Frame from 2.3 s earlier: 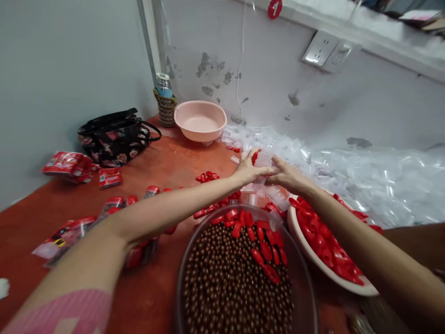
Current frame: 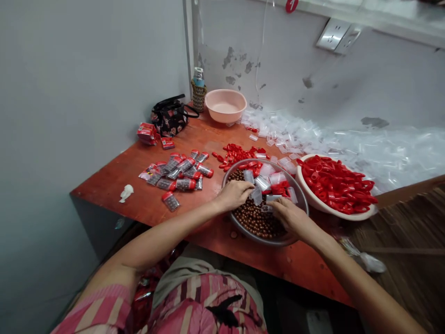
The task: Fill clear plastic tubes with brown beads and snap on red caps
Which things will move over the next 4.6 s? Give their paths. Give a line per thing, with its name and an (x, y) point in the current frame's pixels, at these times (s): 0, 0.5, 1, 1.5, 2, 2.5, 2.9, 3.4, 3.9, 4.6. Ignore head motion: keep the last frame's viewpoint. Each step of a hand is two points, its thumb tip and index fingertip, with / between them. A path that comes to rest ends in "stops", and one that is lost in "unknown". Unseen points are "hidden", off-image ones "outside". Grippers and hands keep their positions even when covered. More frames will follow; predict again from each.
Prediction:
clear plastic tube: (256, 194) (252, 190) (259, 196) (265, 202) (256, 190) (259, 196) (257, 201) (254, 190) (258, 200) (203, 164)
red cap: hidden hidden hidden hidden (274, 191) (266, 193) (264, 200) (262, 189) (265, 199) (209, 159)
left hand: (252, 190)/(257, 189) (249, 186)/(255, 184) (260, 201)/(266, 196) (259, 204)/(267, 201) (260, 191)/(261, 186) (260, 199)/(267, 195) (259, 202)/(266, 198) (257, 194)/(264, 186) (260, 202)/(270, 194) (205, 166)/(207, 158)
right hand: (275, 211)/(267, 205) (258, 214)/(252, 209) (262, 208)/(265, 197) (270, 213)/(266, 207) (283, 191)/(274, 185) (273, 198)/(267, 190) (269, 206)/(262, 198) (284, 199)/(277, 187) (267, 196)/(255, 192) (272, 204)/(268, 195)

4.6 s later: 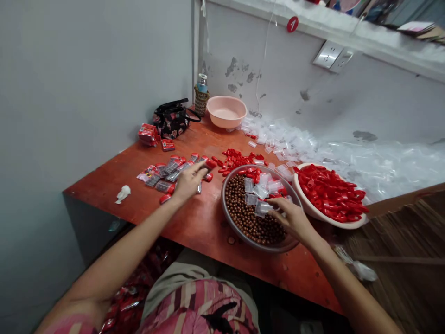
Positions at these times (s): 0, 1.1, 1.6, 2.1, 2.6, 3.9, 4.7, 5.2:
clear plastic tube: hidden (249, 188) (258, 204) (257, 198) (254, 198) (258, 202) (257, 205) (254, 211)
red cap: hidden hidden hidden hidden hidden (269, 200) (264, 201) (260, 208)
left hand: (206, 170)/(208, 162) (243, 191)/(250, 185) (261, 210)/(267, 203) (258, 205)/(263, 196) (258, 206)/(264, 198) (260, 205)/(265, 201) (260, 208)/(267, 205) (256, 212)/(263, 214)
right hand: (270, 210)/(267, 201) (251, 215)/(247, 212) (264, 211)/(265, 202) (279, 199)/(277, 193) (262, 226)/(258, 227) (273, 201)/(271, 201) (269, 211)/(267, 204) (267, 215)/(265, 215)

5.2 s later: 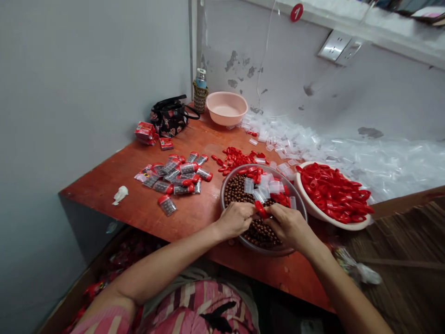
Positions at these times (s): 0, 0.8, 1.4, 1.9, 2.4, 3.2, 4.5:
clear plastic tube: (254, 213) (257, 202) (253, 194) (186, 168) stops
red cap: (261, 210) (263, 197) (258, 186) (194, 168) stops
clear plastic tube: hidden hidden hidden hidden hidden (255, 194) (267, 207)
left hand: (256, 215)/(264, 216) (260, 206)/(264, 203) (254, 194)/(256, 186) (187, 166)/(187, 158) unknown
right hand: (268, 217)/(266, 218) (258, 217)/(268, 191) (263, 209)/(275, 182) (270, 222)/(265, 211) (272, 215)/(277, 219) (261, 222)/(256, 219) (283, 204)/(280, 195)

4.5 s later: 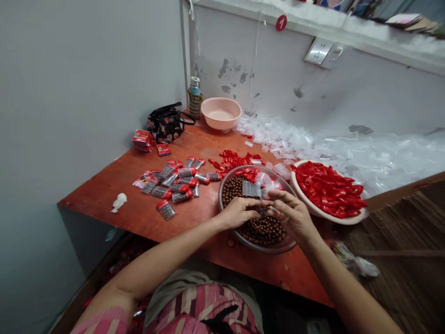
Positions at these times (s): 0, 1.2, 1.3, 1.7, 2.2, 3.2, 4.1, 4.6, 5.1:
clear plastic tube: (262, 206) (260, 206) (259, 206) (252, 212) (256, 212) (253, 203) (210, 175) hidden hidden
red cap: hidden (273, 197) (265, 199) (258, 208) (260, 205) (258, 197) (214, 167) hidden hidden
left hand: (261, 216)/(269, 206) (258, 210)/(266, 205) (258, 210)/(267, 206) (255, 214)/(263, 216) (258, 214)/(266, 208) (256, 203)/(262, 197) (213, 173)/(214, 166) (236, 191)/(241, 182) (244, 195)/(251, 190)
right hand: (277, 202)/(274, 193) (277, 208)/(271, 197) (270, 210)/(263, 200) (263, 217)/(261, 217) (266, 215)/(260, 209) (254, 219)/(262, 190) (274, 218)/(263, 210) (272, 218)/(265, 219) (254, 218)/(249, 216)

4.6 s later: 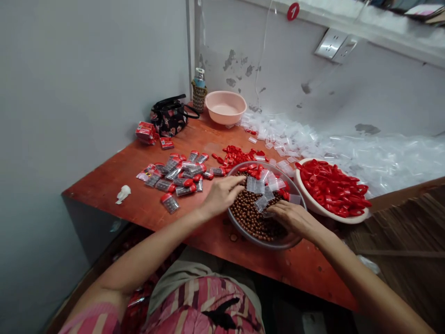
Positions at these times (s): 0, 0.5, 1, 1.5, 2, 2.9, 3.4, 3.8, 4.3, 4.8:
clear plastic tube: hidden (251, 185) (264, 204) (262, 199) (258, 197) (260, 200) (261, 205) (264, 201) (258, 194) (258, 196)
left hand: (242, 186)/(247, 177) (249, 191)/(256, 186) (264, 209)/(270, 203) (260, 203)/(267, 197) (256, 206)/(267, 193) (261, 207)/(267, 200) (263, 210)/(270, 202) (262, 203)/(267, 199) (259, 196)/(262, 191) (260, 198)/(263, 194)
right hand: (276, 214)/(269, 215) (257, 214)/(253, 211) (270, 212)/(268, 202) (290, 195)/(287, 194) (281, 202)/(279, 200) (272, 215)/(271, 218) (272, 203)/(268, 201) (286, 198)/(282, 197) (288, 191)/(286, 190) (285, 190)/(284, 189)

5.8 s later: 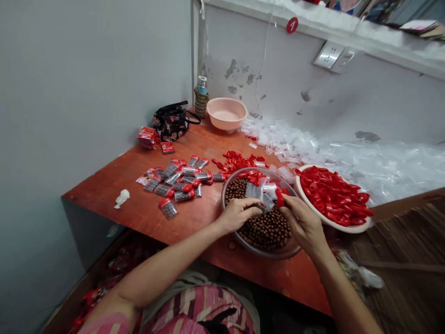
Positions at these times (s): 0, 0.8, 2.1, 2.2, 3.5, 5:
red cap: (280, 197) (261, 203) (260, 198) (260, 199) hidden hidden
clear plastic tube: hidden hidden hidden hidden (267, 191) (262, 208)
left hand: (262, 210)/(266, 205) (260, 212)/(267, 206) (257, 204)/(261, 202) (258, 204)/(261, 202) (223, 182)/(225, 174) (259, 210)/(265, 207)
right hand: (279, 209)/(274, 196) (270, 213)/(263, 201) (255, 213)/(262, 191) (254, 213)/(261, 191) (265, 198)/(266, 184) (264, 216)/(265, 205)

